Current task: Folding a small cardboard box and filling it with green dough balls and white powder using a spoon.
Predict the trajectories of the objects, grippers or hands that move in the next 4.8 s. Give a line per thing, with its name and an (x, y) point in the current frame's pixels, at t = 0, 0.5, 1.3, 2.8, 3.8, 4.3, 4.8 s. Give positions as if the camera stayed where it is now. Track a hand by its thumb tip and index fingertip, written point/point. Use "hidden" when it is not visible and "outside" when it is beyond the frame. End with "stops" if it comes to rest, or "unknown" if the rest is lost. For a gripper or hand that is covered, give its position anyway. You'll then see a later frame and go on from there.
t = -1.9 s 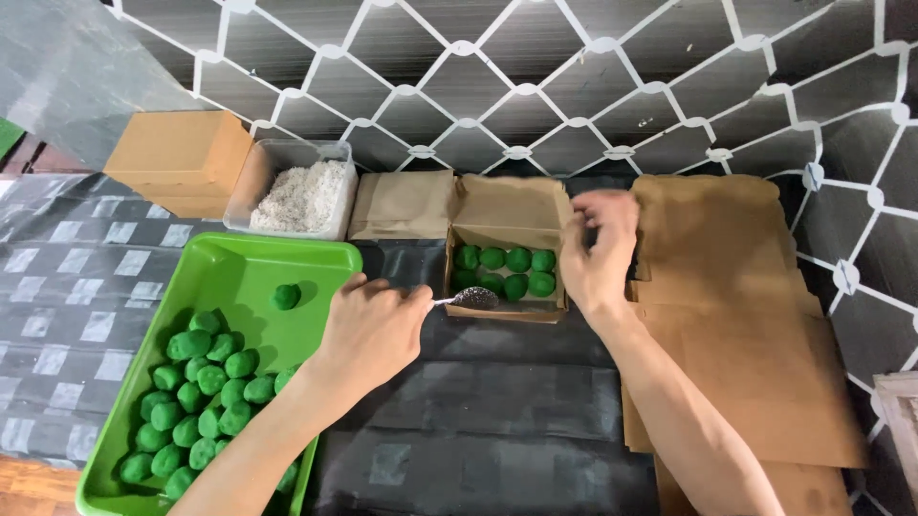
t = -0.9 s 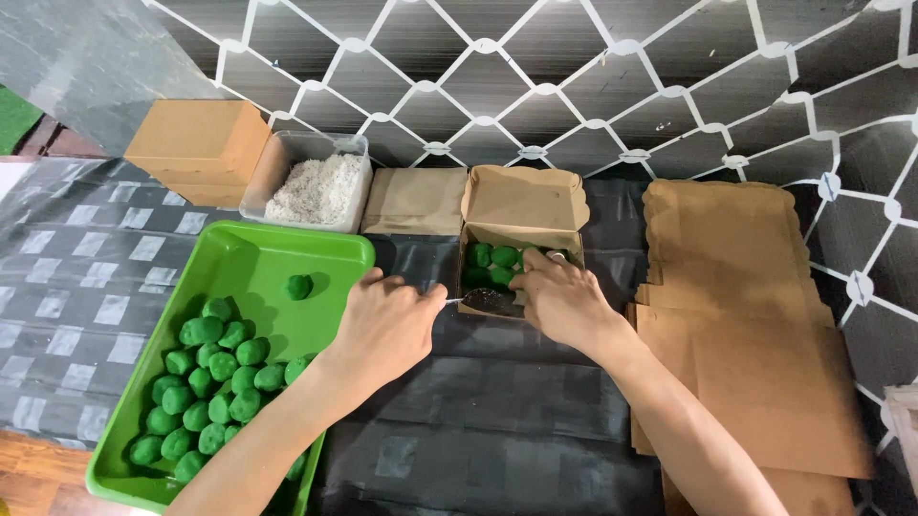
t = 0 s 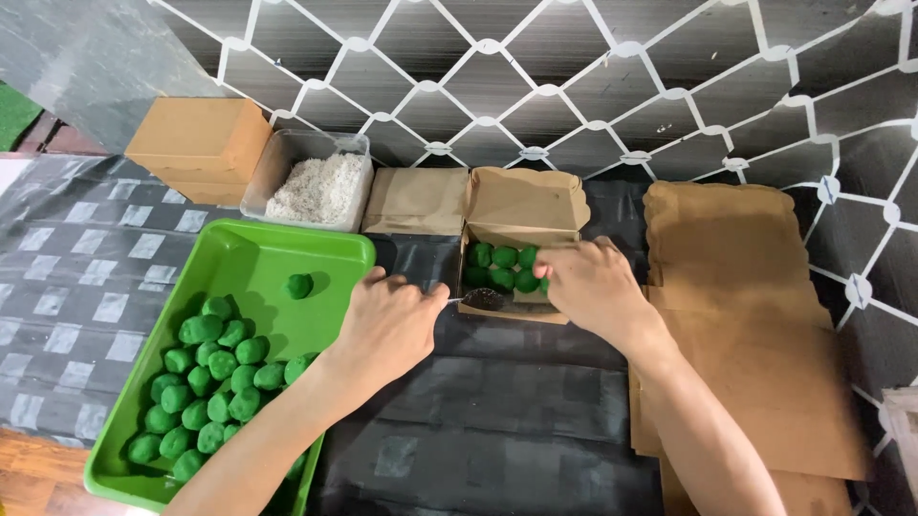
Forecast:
metal spoon: (463, 298) (461, 297) (276, 176) (288, 187) (302, 220) (441, 262) (497, 298)
left hand: (418, 308)/(428, 310) (419, 306)/(423, 313) (254, 197)/(253, 207) (263, 206)/(272, 220) (290, 226)/(296, 249) (402, 276)/(397, 293) (471, 296)/(461, 307)
right hand: (562, 273)/(551, 277) (543, 285)/(549, 292) (591, 212)/(602, 192) (567, 232)/(579, 201) (568, 229)/(580, 197) (570, 231)/(589, 198) (566, 236)/(587, 203)

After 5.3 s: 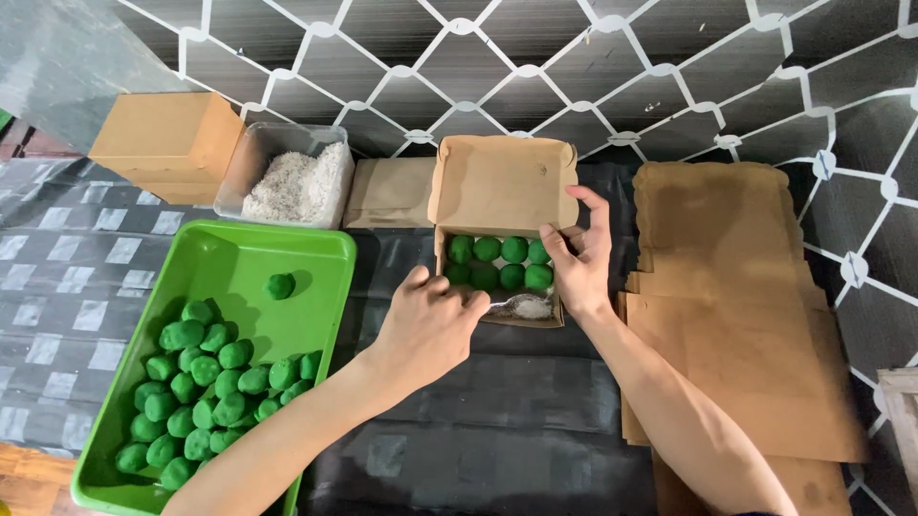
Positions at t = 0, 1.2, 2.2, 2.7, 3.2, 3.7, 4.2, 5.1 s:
metal spoon: (501, 304) (488, 303) (452, 292) (443, 296) (446, 303) (442, 307) (438, 296) (435, 295)
left hand: (459, 310)/(473, 311) (446, 310)/(453, 314) (407, 296)/(412, 302) (404, 309)/(416, 318) (418, 304)/(417, 329) (421, 313)/(419, 328) (412, 303)/(412, 321) (410, 298)/(406, 320)
right hand: (547, 228)/(570, 192) (546, 233)/(568, 196) (543, 233)/(563, 197) (543, 237)/(563, 200) (548, 221)/(573, 185) (504, 293)/(512, 301) (508, 306)/(516, 318) (508, 308)/(509, 317)

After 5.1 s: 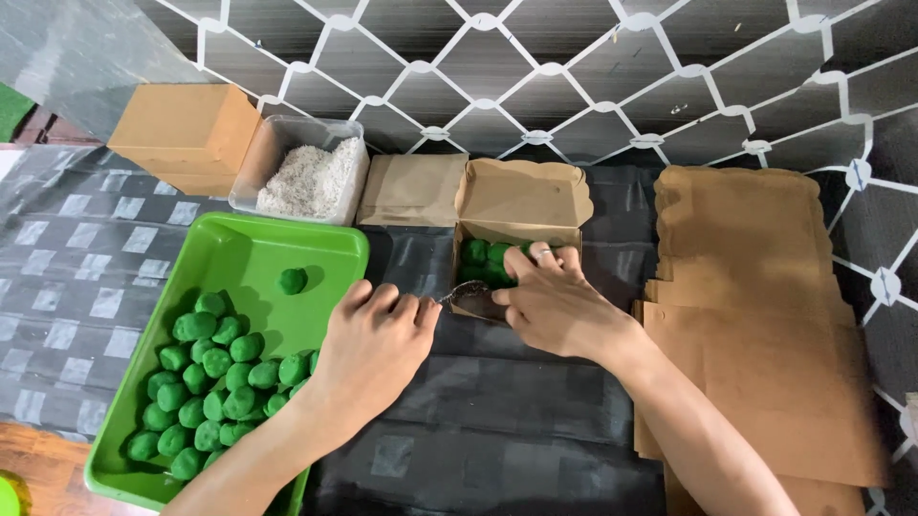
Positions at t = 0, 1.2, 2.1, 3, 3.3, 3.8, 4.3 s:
metal spoon: (446, 297) (451, 303) (486, 312) (266, 193) (271, 199) (279, 209) (279, 209)
left hand: (421, 299)/(416, 321) (412, 308)/(422, 334) (458, 324)/(453, 340) (249, 208)/(257, 229) (302, 185)/(266, 165) (556, 385)/(528, 309) (509, 205)/(492, 203)
right hand: (520, 312)/(521, 320) (565, 223)/(607, 184) (566, 233)/(607, 201) (555, 228)/(589, 196) (560, 225)/(599, 187) (555, 224)/(592, 184) (568, 228)/(596, 187)

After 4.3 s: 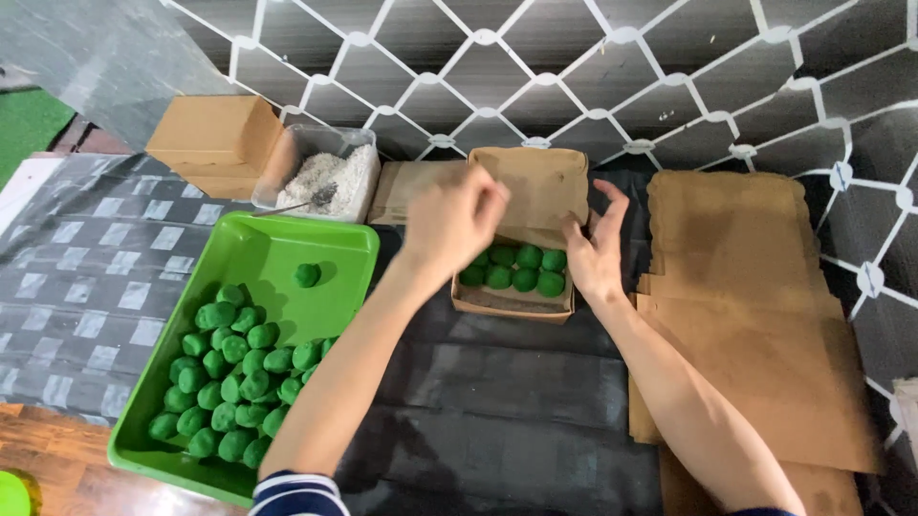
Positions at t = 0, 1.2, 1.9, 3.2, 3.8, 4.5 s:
left hand: (510, 198)/(495, 197) (453, 229)/(450, 229) (479, 280)/(456, 255) (492, 260)/(443, 210) (528, 279)/(478, 212) (494, 222)/(473, 182)
right hand: (565, 221)/(591, 182) (594, 281)/(586, 229) (558, 326)/(560, 250) (551, 302)/(567, 229) (546, 276)/(593, 238) (577, 261)/(603, 228)

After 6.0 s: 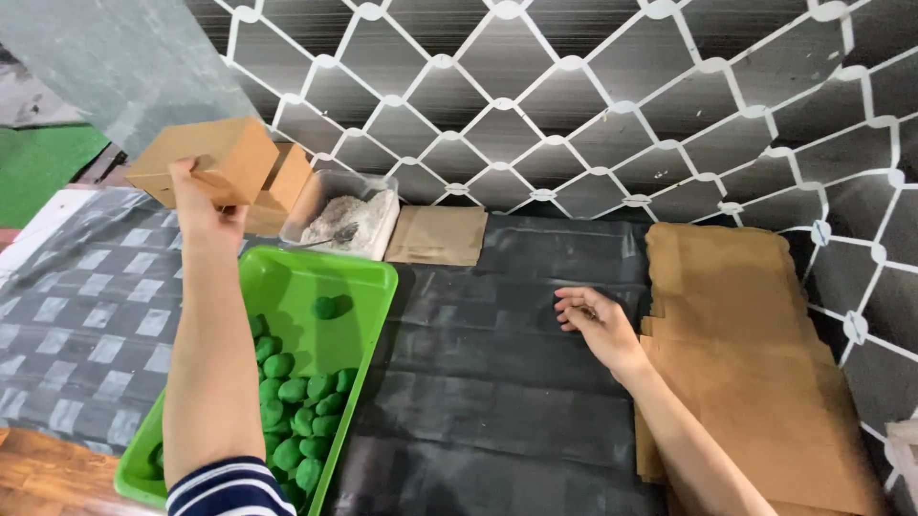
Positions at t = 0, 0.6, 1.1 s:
small brown cardboard box with hinged lid: (204, 162) (224, 157) (226, 150)
left hand: (192, 147)/(205, 173) (211, 144)/(224, 180) (198, 137)/(237, 171)

